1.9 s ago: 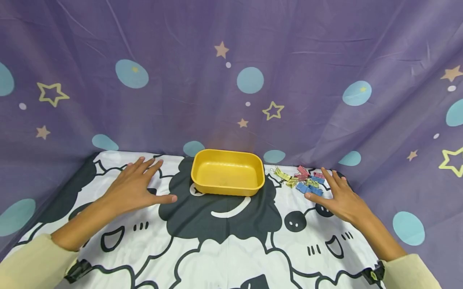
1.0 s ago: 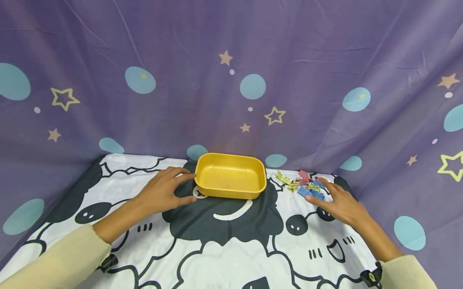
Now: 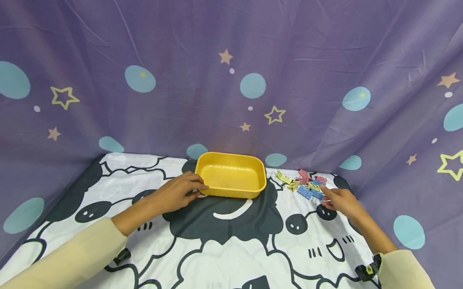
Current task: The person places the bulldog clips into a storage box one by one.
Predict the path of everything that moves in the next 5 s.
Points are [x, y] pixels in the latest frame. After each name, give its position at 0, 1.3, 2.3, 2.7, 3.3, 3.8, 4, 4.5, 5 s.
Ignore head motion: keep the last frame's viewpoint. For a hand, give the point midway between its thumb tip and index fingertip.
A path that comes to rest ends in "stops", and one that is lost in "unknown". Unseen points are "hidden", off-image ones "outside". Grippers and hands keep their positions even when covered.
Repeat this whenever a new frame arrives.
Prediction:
blue bulldog clip: [317, 194] [318, 195] [322, 196] [323, 197] [328, 195] [329, 187] [325, 183] [312, 175] [294, 171]
right hand: [318, 189] [318, 194] [326, 196] [327, 197] [333, 192] [337, 184] [333, 179] [318, 169] [300, 165]

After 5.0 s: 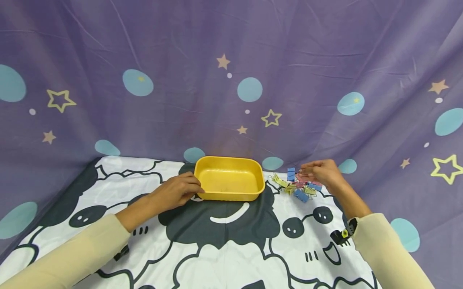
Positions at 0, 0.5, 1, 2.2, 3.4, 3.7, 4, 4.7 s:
blue bulldog clip: [291, 174] [279, 174] [270, 174] [249, 173] [236, 177] [231, 178] [227, 181] [218, 183]
right hand: [296, 169] [283, 169] [274, 167] [253, 167] [239, 169] [234, 171] [229, 173] [220, 176]

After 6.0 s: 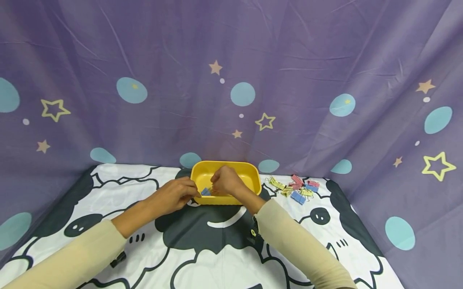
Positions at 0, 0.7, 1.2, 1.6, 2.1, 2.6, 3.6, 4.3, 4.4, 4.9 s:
right hand: [207, 186] [204, 187] [208, 185] [213, 185] [219, 184] [223, 183] [234, 183] [240, 185] [242, 184] [250, 182]

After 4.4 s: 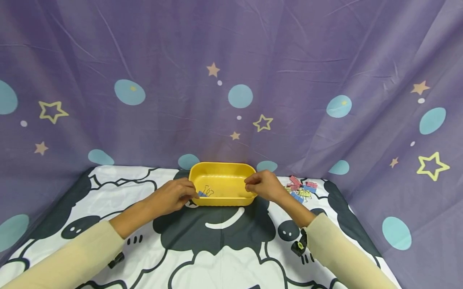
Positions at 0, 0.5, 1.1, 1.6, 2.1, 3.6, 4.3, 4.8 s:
right hand: [240, 185] [248, 183] [256, 184] [267, 184] [277, 186] [300, 190] [296, 188] [293, 191]

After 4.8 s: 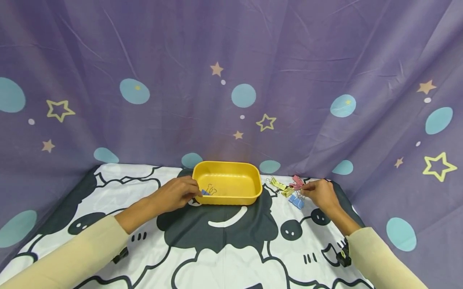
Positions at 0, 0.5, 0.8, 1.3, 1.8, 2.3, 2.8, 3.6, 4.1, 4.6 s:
blue bulldog clip: [297, 201] [293, 202] [292, 202] [289, 201] [284, 194] [279, 187] [272, 182] [263, 179] [257, 178] [253, 179]
right hand: [296, 190] [295, 195] [295, 197] [292, 194] [288, 189] [283, 182] [277, 177] [269, 172] [263, 172] [258, 173]

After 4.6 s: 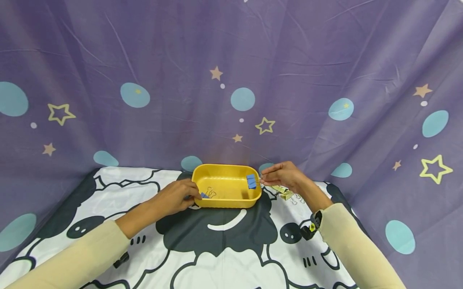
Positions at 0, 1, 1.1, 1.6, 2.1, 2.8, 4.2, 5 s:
blue bulldog clip: [252, 181] [245, 183] [245, 183] [241, 184] [237, 184] [232, 188] [217, 195] [217, 195]
right hand: [257, 175] [250, 176] [249, 176] [245, 176] [240, 177] [233, 180] [217, 188] [230, 187]

